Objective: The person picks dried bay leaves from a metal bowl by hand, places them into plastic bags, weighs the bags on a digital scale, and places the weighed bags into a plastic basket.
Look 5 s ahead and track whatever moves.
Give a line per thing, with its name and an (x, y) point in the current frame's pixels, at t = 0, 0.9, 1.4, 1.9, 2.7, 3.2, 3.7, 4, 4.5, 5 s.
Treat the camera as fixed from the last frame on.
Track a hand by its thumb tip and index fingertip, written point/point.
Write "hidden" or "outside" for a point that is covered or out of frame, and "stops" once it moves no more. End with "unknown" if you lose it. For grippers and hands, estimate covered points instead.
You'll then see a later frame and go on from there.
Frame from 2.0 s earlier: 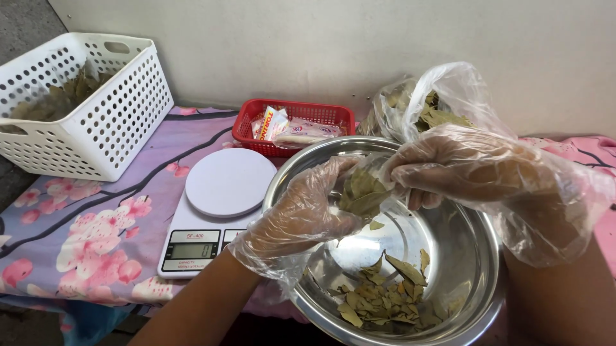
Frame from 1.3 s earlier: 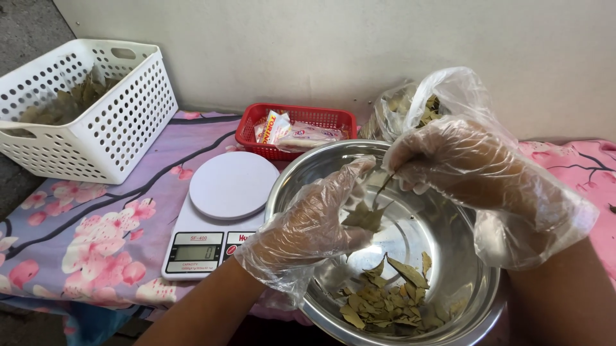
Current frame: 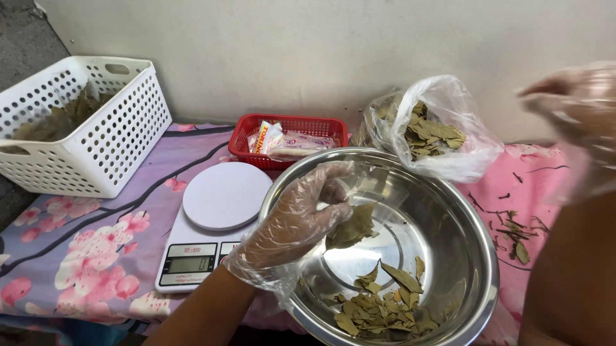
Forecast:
small clear plastic bag of bay leaves: (351, 219) (353, 218) (374, 198) (373, 197) (389, 165) (373, 192) (361, 194) (360, 197) (361, 204) (379, 222)
left hand: (347, 213)/(354, 172) (340, 209)/(353, 173) (371, 225)/(369, 165) (354, 209)/(371, 190) (338, 172)/(340, 181) (363, 205)/(367, 167) (358, 187)/(348, 194) (361, 195)/(343, 198) (365, 203)/(359, 192) (363, 235)/(358, 227)
right hand: (523, 99)/(517, 97) (413, 184)/(383, 180) (407, 171)/(394, 155) (427, 163)/(417, 150) (451, 108)/(458, 106) (417, 161)/(407, 157) (397, 181)/(380, 161) (394, 181)/(378, 160) (383, 190)/(373, 185) (384, 196)/(377, 191)

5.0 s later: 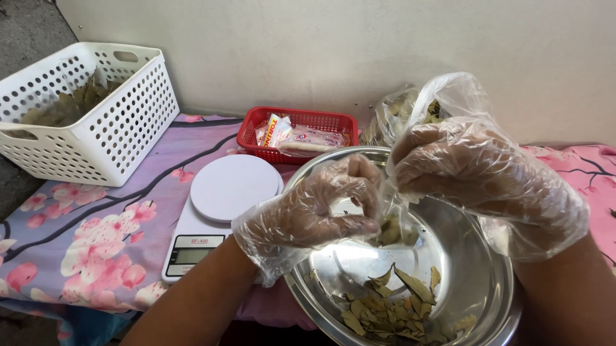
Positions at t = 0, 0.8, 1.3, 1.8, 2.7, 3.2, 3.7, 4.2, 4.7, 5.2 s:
small clear plastic bag of bay leaves: (393, 216) (373, 235) (378, 255) (390, 260) (377, 226) (372, 241) (369, 249) stops
handful of dried bay leaves: hidden hidden hidden hidden hidden hidden hidden (445, 119) (476, 92) (482, 89)
left hand: (376, 230)/(371, 221) (376, 202)/(358, 202) (379, 214)/(360, 214) (382, 217)/(368, 215) (373, 198)/(363, 209) (380, 208)/(366, 222) (375, 210)/(371, 226) (371, 216)/(370, 232) (378, 221)/(371, 232) (378, 222)/(373, 231)
right hand: (399, 190)/(392, 185) (420, 218)/(409, 234) (433, 228)/(433, 242) (440, 235)/(439, 254) (426, 208)/(403, 209) (452, 133)/(448, 125) (416, 140)/(411, 130) (434, 139)/(425, 121) (461, 104)/(467, 97) (462, 97)/(467, 93)

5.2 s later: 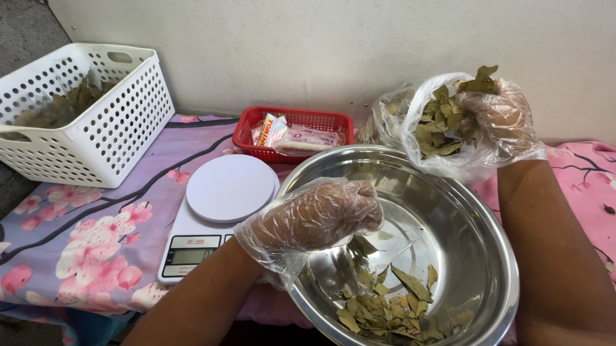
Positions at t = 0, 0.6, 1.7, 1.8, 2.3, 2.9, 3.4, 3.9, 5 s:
small clear plastic bag of bay leaves: (362, 250) (361, 249) (369, 242) (369, 242) (375, 234) (376, 236) (377, 238) (379, 234) (378, 240)
handful of dried bay leaves: (476, 86) (480, 87) (383, 161) (381, 161) (367, 176) (364, 181) (374, 183) (393, 217) hidden
left hand: (373, 220)/(369, 229) (375, 219)/(367, 229) (379, 203)/(373, 212) (382, 199)/(375, 209) (374, 212)/(369, 211) (377, 216)/(377, 223) (383, 217)/(386, 220) (371, 216)/(363, 223) (370, 216)/(368, 220)
right hand: (456, 95)/(462, 91) (459, 103)/(461, 103) (398, 186)/(374, 187) (403, 187)/(372, 186) (387, 184)/(371, 192) (394, 191)/(396, 178) (388, 188)/(369, 181) (419, 198)/(404, 196) (459, 127)/(455, 120)

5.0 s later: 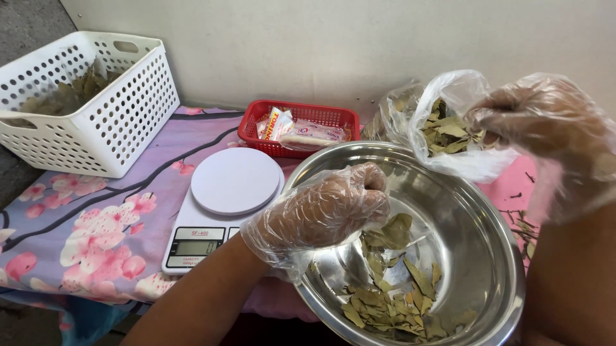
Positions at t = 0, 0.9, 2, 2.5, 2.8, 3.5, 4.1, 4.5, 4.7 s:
handful of dried bay leaves: hidden (445, 124) (397, 182) hidden hidden hidden hidden hidden hidden
handful of dried bay leaves: hidden hidden hidden hidden hidden (460, 120) (400, 197) hidden hidden
left hand: (377, 212)/(376, 216) (382, 209)/(378, 210) (381, 207)/(377, 212) (380, 206)/(375, 209) (377, 207)/(374, 216) (380, 210)/(379, 213) (382, 207)/(395, 201) (383, 215)/(379, 218) (386, 213)/(400, 202)
right hand: (469, 125)/(464, 118) (440, 131)/(435, 128) (416, 182)/(415, 194) (461, 137)/(463, 140) (429, 157)/(415, 146) (475, 117)/(474, 106) (438, 179)/(404, 182) (454, 131)/(448, 131) (431, 149)/(431, 146)

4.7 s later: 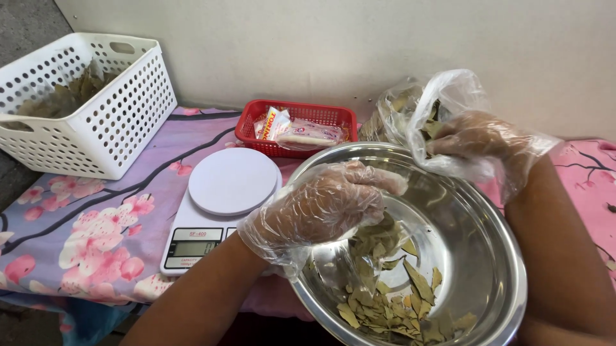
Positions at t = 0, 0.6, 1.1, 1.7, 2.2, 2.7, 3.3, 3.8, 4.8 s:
small clear plastic bag of bay leaves: (373, 240) (377, 217) (373, 219) (380, 213) (386, 213) (380, 208) (381, 175) (385, 186) (377, 233)
handful of dried bay leaves: hidden (430, 134) (452, 114) (482, 87) (404, 164) (388, 200) hidden hidden hidden
left hand: (383, 210)/(397, 200) (381, 205)/(376, 211) (372, 203)/(371, 215) (375, 199)/(376, 206) (378, 202)/(381, 203) (378, 182)/(374, 184) (376, 213)/(386, 149) (383, 195)/(378, 141) (372, 193)/(363, 201)
right hand: (429, 147)/(430, 144) (424, 137)/(421, 146) (451, 112)/(455, 110) (513, 73)/(503, 68) (425, 153)/(404, 147) (429, 202)/(394, 192) (461, 162)/(430, 151) (439, 179)/(415, 168) (420, 223)/(373, 202)

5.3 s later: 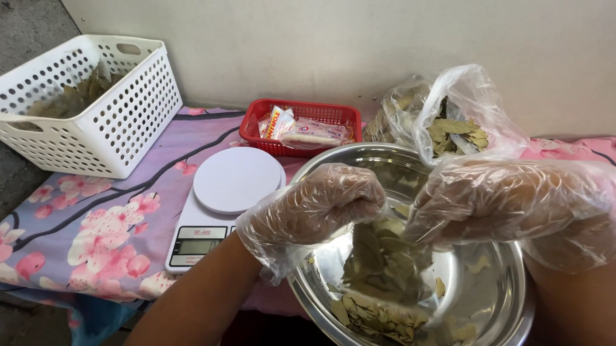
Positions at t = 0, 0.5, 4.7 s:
small clear plastic bag of bay leaves: (385, 255) (392, 248) (270, 149)
left hand: (379, 211)/(376, 211) (382, 211)/(379, 212) (218, 124)/(238, 114)
right hand: (447, 236)/(408, 238) (444, 242)/(443, 255) (458, 153)/(445, 150)

